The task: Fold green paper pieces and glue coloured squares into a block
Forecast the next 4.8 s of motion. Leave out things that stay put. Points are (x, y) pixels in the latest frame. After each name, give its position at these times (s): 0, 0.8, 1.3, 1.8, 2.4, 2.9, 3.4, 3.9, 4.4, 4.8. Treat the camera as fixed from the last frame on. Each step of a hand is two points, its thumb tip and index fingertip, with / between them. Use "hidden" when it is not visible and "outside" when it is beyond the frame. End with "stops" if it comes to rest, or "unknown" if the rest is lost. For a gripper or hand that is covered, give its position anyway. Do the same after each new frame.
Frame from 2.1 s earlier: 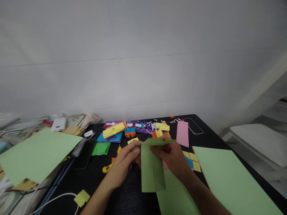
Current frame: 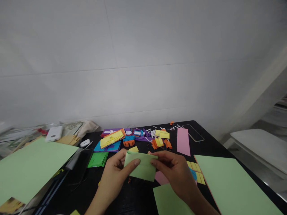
small folded light green paper: (141, 167) (141, 172) (140, 173) (141, 172) (143, 169) (145, 167) (147, 162) (154, 190) (152, 183) (155, 185)
left hand: (140, 159)/(134, 164) (138, 161)/(135, 164) (131, 161)/(128, 168) (129, 158)/(128, 162) (130, 157)/(129, 160) (133, 159)/(131, 167) (136, 159)/(133, 166) (146, 177)/(140, 189) (142, 168)/(141, 173) (140, 171)/(144, 159)
right hand: (149, 160)/(148, 158) (148, 162)/(146, 162) (151, 164)/(148, 166) (151, 163)/(148, 158) (152, 161)/(151, 157) (154, 157)/(154, 154) (158, 153)/(157, 152) (148, 173)/(150, 172) (148, 160)/(152, 164) (147, 168)/(151, 168)

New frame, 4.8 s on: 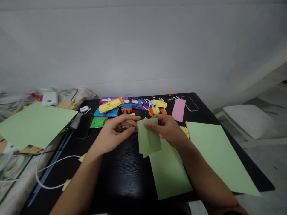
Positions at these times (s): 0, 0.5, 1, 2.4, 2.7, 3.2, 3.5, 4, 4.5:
small folded light green paper: (149, 137) (146, 138) (145, 136) (140, 130) (140, 130) (138, 127) (137, 124) (139, 124) (138, 139)
left hand: (137, 127)/(140, 118) (135, 122)/(140, 122) (135, 118)/(135, 126) (128, 120)/(131, 124) (127, 121)/(130, 123) (122, 117)/(125, 121) (121, 115)/(122, 121) (124, 113)/(125, 121) (139, 128)/(137, 130)
right hand: (143, 125)/(146, 126) (141, 127)/(145, 127) (141, 126)/(145, 126) (148, 124)/(149, 125) (148, 124)/(149, 126) (150, 119)/(151, 120) (149, 120)/(149, 121) (147, 118)/(149, 123) (142, 127)/(145, 130)

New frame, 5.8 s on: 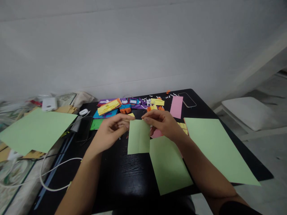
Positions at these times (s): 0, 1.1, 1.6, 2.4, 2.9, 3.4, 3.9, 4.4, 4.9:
small folded light green paper: (139, 137) (139, 142) (136, 141) (138, 144) (140, 137) (140, 135) (144, 134) stops
block of yellow, blue and pink paper squares: hidden (178, 128) (174, 128) (140, 131) (139, 124) (138, 124) (138, 126) stops
left hand: (132, 125)/(135, 120) (131, 124)/(136, 126) (130, 125)/(134, 126) (129, 121)/(137, 122) (133, 121)/(132, 113) (134, 122)/(134, 116) (135, 125)/(131, 118) (130, 125)/(130, 118) (128, 125)/(127, 121)
right hand: (143, 119)/(141, 119) (173, 131)/(171, 122) (170, 132)/(170, 121) (139, 124)/(140, 123) (140, 124)/(140, 107) (141, 122)/(142, 114) (141, 123)/(142, 116) (141, 123)/(144, 118) (143, 126)/(146, 115)

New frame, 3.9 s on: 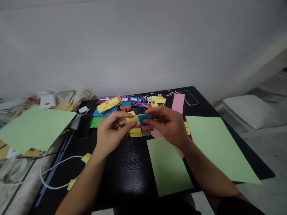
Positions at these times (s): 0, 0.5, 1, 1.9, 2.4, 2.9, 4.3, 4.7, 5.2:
small folded light green paper: (146, 133) (145, 133) (145, 132) (147, 131) (148, 128) (143, 127) (145, 138) (143, 137) (142, 136)
block of yellow, blue and pink paper squares: (139, 124) (139, 125) (138, 125) (137, 120) (140, 115) (137, 112) (136, 126) (138, 127) (138, 125)
left hand: (136, 123)/(133, 116) (132, 123)/(132, 116) (130, 123)/(129, 120) (130, 117)/(123, 114) (133, 116)/(129, 118) (130, 113)/(121, 110) (130, 118)/(131, 112) (134, 123)/(138, 117) (128, 126)/(126, 116)
right hand: (143, 121)/(144, 114) (144, 122)/(146, 116) (146, 124)/(149, 113) (144, 125)/(141, 111) (147, 119)/(150, 105) (143, 124)/(144, 100) (143, 122)/(138, 118) (140, 129)/(141, 121) (146, 123)/(147, 111)

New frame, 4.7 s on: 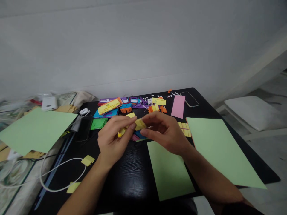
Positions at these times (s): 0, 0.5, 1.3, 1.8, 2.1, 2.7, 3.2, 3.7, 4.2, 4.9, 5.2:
small folded light green paper: (143, 140) (141, 139) (142, 143) (143, 179) (142, 181) (142, 178) (147, 183) (146, 181) (142, 177) (139, 181) (137, 176)
block of yellow, blue and pink paper squares: (138, 129) (138, 127) (140, 129) (141, 165) (141, 166) (141, 167) (143, 169) (143, 167) (140, 163) (140, 164) (137, 163)
left hand: (134, 125)/(138, 119) (128, 128)/(126, 118) (136, 124)/(132, 121) (137, 160)/(135, 158) (136, 161)/(135, 159) (134, 163)/(135, 161) (135, 165)/(136, 160) (136, 162)/(137, 158) (135, 157)/(136, 155) (134, 163)/(132, 159) (133, 161)/(134, 159)
right hand: (139, 132)/(140, 123) (146, 125)/(147, 113) (144, 125)/(144, 116) (146, 160)/(144, 158) (145, 159)/(144, 162) (144, 162)/(142, 160) (147, 165)/(146, 157) (146, 161)/(146, 156) (145, 156)/(144, 155) (146, 157)/(147, 154) (148, 167)/(138, 166)

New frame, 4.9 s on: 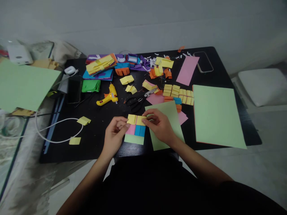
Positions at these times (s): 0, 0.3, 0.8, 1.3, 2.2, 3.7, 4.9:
small folded light green paper: (134, 139) (132, 135) (135, 123) (135, 123) (135, 123) (137, 133) (138, 131)
left hand: (130, 124)/(127, 121) (129, 123)/(130, 122) (130, 124)/(132, 123) (130, 125)/(132, 122) (130, 125)/(132, 122) (125, 132)/(130, 121) (125, 125)/(135, 128)
right hand: (143, 120)/(143, 117) (144, 129)/(134, 127) (142, 121)/(136, 120) (141, 121)/(144, 120) (140, 122)/(139, 117) (139, 126)/(131, 124) (138, 127)/(132, 125)

